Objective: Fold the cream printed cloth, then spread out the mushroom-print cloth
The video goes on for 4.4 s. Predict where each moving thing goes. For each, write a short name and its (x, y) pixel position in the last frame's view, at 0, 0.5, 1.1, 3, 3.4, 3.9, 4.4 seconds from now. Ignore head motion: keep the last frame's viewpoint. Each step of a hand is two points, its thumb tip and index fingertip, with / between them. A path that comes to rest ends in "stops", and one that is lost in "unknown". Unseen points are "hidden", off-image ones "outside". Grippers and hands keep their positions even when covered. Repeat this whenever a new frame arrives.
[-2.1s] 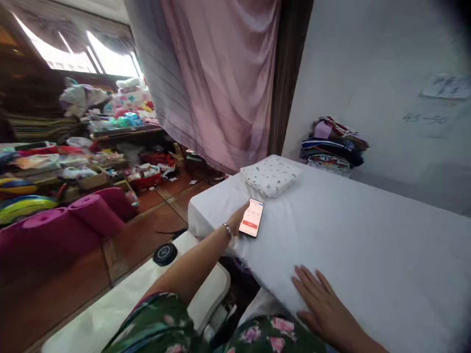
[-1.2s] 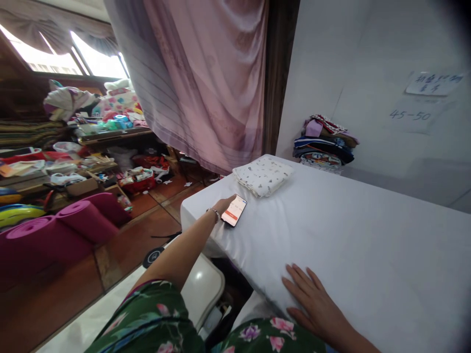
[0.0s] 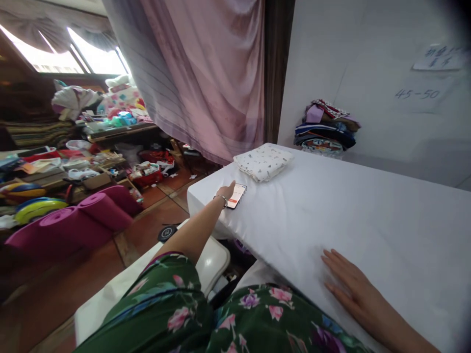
left hand: (236, 181)/(232, 191) (236, 192)/(233, 192) (238, 193)/(234, 193) (240, 199)/(237, 195) (236, 204)/(234, 198) (238, 197)/(234, 191) (240, 200)/(229, 189)
right hand: (330, 287)/(322, 258) (358, 281)/(353, 262) (347, 263)/(344, 250) unknown

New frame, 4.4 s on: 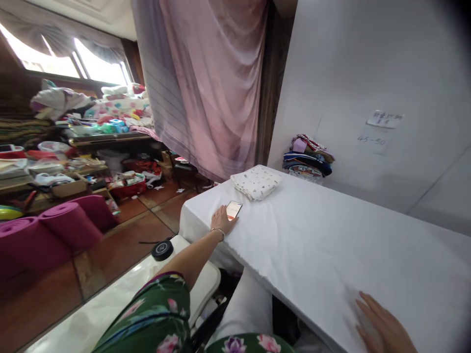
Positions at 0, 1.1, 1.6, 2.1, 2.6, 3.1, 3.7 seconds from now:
cream cloth with scattered prints: (256, 180) (256, 180) (256, 180) (256, 180) (258, 179) (302, 182) (338, 256)
left hand: (237, 217)/(227, 205) (231, 218)/(222, 204) (230, 215)/(222, 202) (255, 213)/(253, 201) (261, 193)/(260, 187) (304, 202)/(308, 201) (299, 233)/(294, 223)
right hand: (358, 330)/(353, 300) (302, 277)/(297, 252) (301, 276)/(295, 253) (303, 271)/(298, 250) (328, 267)/(324, 255) (352, 232)/(337, 229) (381, 278)/(372, 271)

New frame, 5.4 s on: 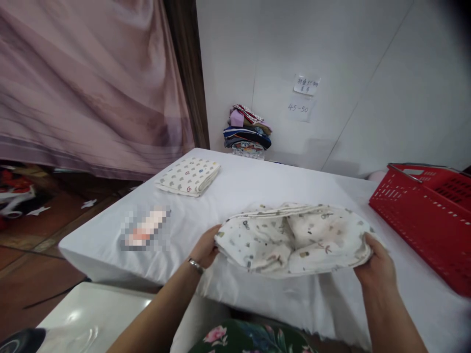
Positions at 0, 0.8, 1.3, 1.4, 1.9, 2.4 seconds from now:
cream cloth with scattered prints: (293, 238) (279, 233) (295, 168) (297, 174) (286, 239) (281, 246)
left hand: (229, 227)/(231, 232) (222, 187)/(220, 191) (213, 95)/(214, 93) (213, 110)/(215, 106) (206, 193)/(209, 194) (202, 231)/(195, 238)
right hand: (362, 234)/(358, 223) (346, 223)/(346, 215) unknown

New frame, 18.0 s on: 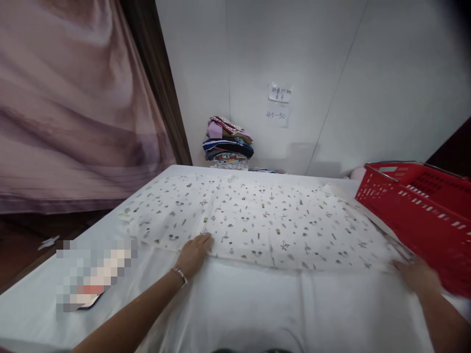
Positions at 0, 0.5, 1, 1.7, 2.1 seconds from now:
cream cloth with scattered prints: (254, 218) (237, 250) (229, 247) (239, 244) (230, 241)

